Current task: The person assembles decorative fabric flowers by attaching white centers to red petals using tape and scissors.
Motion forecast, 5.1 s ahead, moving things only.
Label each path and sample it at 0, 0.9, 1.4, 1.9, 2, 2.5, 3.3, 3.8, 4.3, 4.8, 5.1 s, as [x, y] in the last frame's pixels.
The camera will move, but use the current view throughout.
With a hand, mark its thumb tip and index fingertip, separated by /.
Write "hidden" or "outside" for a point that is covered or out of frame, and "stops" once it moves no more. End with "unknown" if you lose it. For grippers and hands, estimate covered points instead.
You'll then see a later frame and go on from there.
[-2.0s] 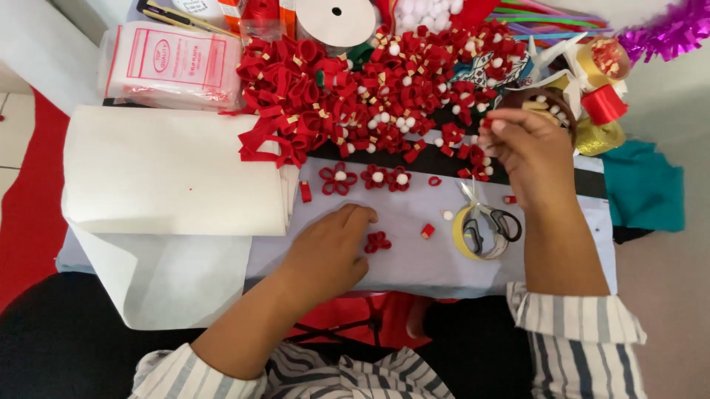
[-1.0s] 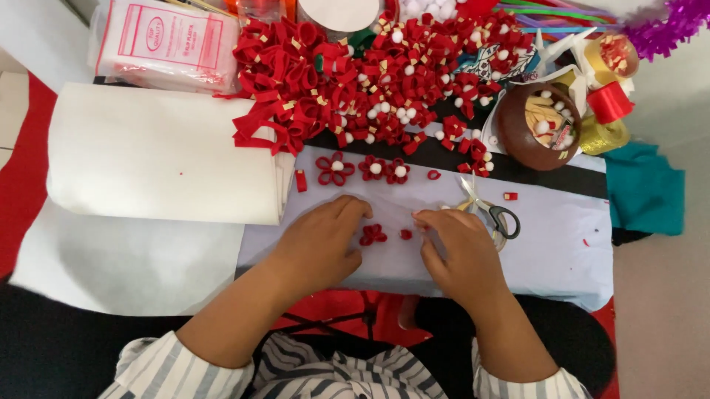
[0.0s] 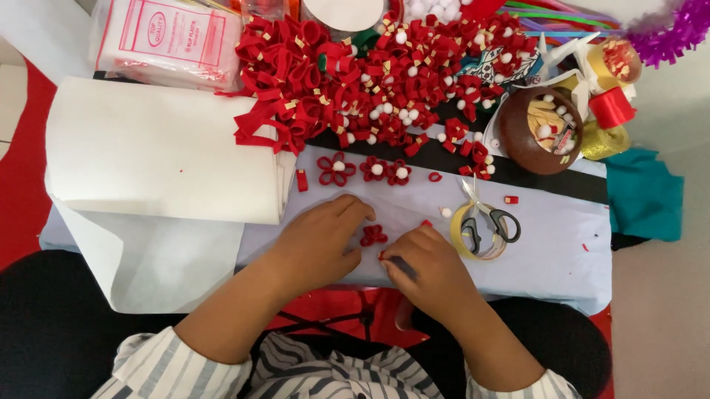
small red felt loop petal: [383, 256] [379, 250] [381, 247] [379, 249] [379, 248] [381, 249] [378, 242] hidden hidden hidden hidden
left hand: [356, 248]/[370, 214] [364, 233]/[374, 216] [364, 232]/[373, 214] [365, 234]/[376, 215] [365, 234]/[377, 218] [365, 235]/[375, 219] [366, 235]/[374, 220] [365, 235]/[376, 217] [366, 235]/[370, 221] [374, 234]/[376, 227] [391, 254]/[370, 221]
right hand: [383, 261]/[384, 258] [371, 250]/[381, 252] [373, 249]/[392, 245] [376, 250]/[389, 251] [376, 249]/[388, 249] [374, 248]/[388, 246] [374, 242]/[388, 243] [386, 236]/[388, 238] [379, 233]/[384, 232] [399, 228]/[393, 225] [398, 232]/[393, 224]

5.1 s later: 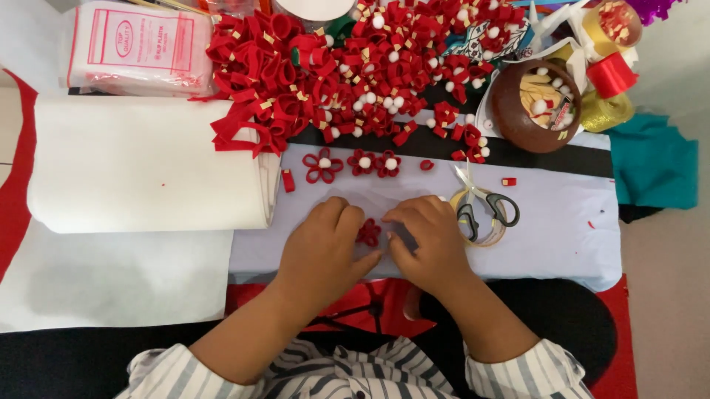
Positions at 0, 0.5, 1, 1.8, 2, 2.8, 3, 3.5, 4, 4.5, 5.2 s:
left hand: [381, 251]/[358, 220] [383, 242]/[362, 224] [377, 243]/[364, 229] [376, 241]/[370, 224] [375, 239]/[372, 223] [362, 249]/[366, 224] [351, 241]/[357, 223] [370, 240]/[351, 230] [372, 233]/[356, 233] [359, 233]/[355, 227] [355, 224]/[358, 222]
right hand: [387, 229]/[382, 221] [387, 230]/[374, 214] [395, 227]/[365, 210] [391, 239]/[369, 208] [389, 241]/[368, 208] [382, 248]/[373, 202] [393, 233]/[373, 209] [376, 237]/[388, 231] [375, 241]/[387, 238] stops

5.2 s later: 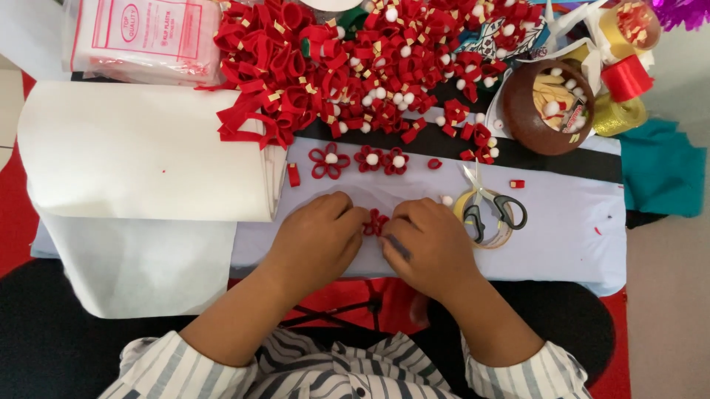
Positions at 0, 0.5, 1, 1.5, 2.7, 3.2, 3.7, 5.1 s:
left hand: [359, 219]/[362, 216] [360, 218]/[364, 217] [362, 217]/[364, 217] [364, 219]/[366, 217] [371, 234]/[371, 215] stops
right hand: [377, 233]/[389, 233] [376, 230]/[386, 232] [379, 230]/[384, 225] [378, 233]/[382, 226] [381, 235]/[389, 232] [382, 237]/[392, 234] [379, 233]/[396, 227] [389, 234]/[377, 200]

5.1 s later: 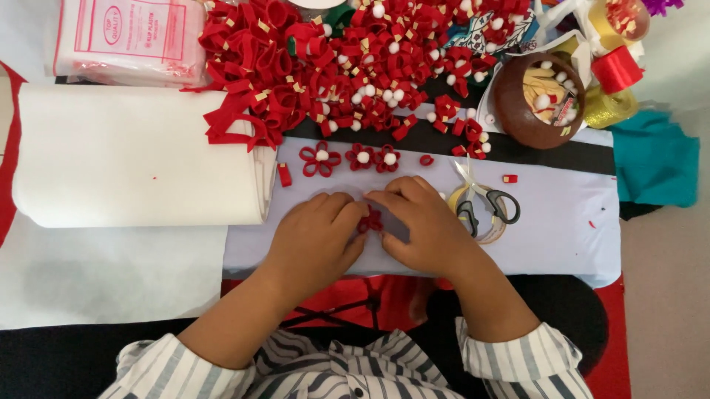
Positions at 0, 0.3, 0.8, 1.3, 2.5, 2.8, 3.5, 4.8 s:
left hand: [365, 231]/[362, 207] [364, 231]/[361, 209] [362, 232]/[362, 207] [357, 228]/[362, 207] [363, 235]/[364, 200] [358, 233]/[359, 211] [363, 223]/[358, 221] [370, 232]/[366, 222]
right hand: [382, 231]/[369, 197] [383, 232]/[369, 203] [382, 228]/[371, 198] [389, 224]/[370, 206] [385, 223]/[376, 202] [376, 227]/[381, 221] [375, 227]/[379, 228] [387, 242]/[389, 224]

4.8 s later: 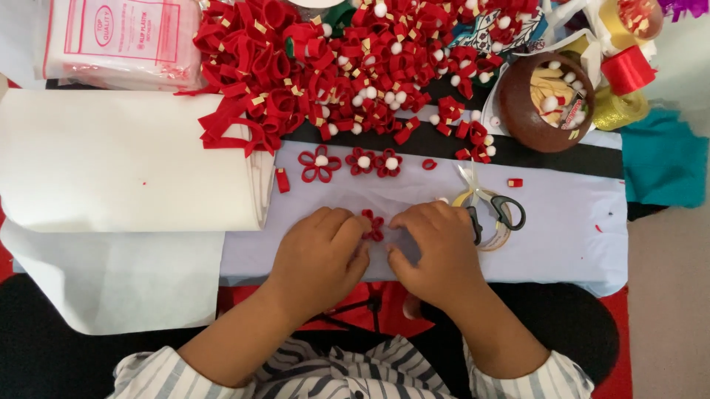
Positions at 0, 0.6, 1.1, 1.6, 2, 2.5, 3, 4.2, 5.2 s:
left hand: [369, 234]/[366, 224] [358, 219]/[361, 213] [358, 217]/[358, 217] [359, 216]/[360, 214] [359, 218]/[360, 216] [357, 215]/[359, 211] [354, 214]/[359, 212] [356, 216]/[365, 204] [359, 228]/[366, 205]
right hand: [387, 243]/[389, 225] [388, 220]/[377, 212] [386, 214]/[380, 212] [383, 218]/[384, 214] [382, 220]/[384, 216] [387, 217]/[382, 210] [383, 195]/[371, 196] [383, 203]/[371, 206] [383, 236]/[368, 204]

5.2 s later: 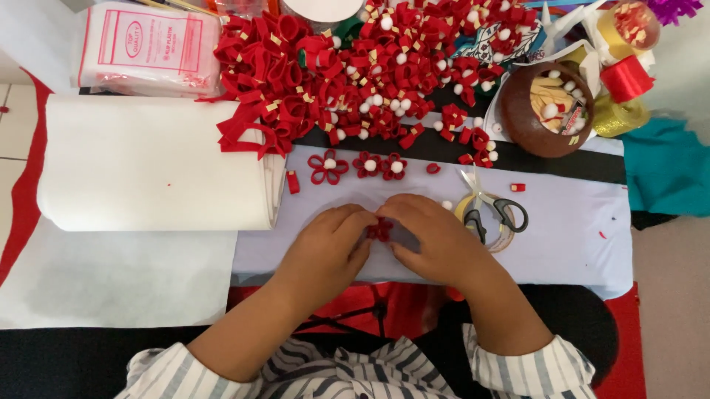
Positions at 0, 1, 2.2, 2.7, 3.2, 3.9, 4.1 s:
right hand: [394, 242]/[379, 211] [398, 236]/[384, 207] [384, 242]/[370, 211] [385, 240]/[372, 212] [397, 236]/[383, 203] [400, 231]/[389, 200] [405, 229]/[401, 194]

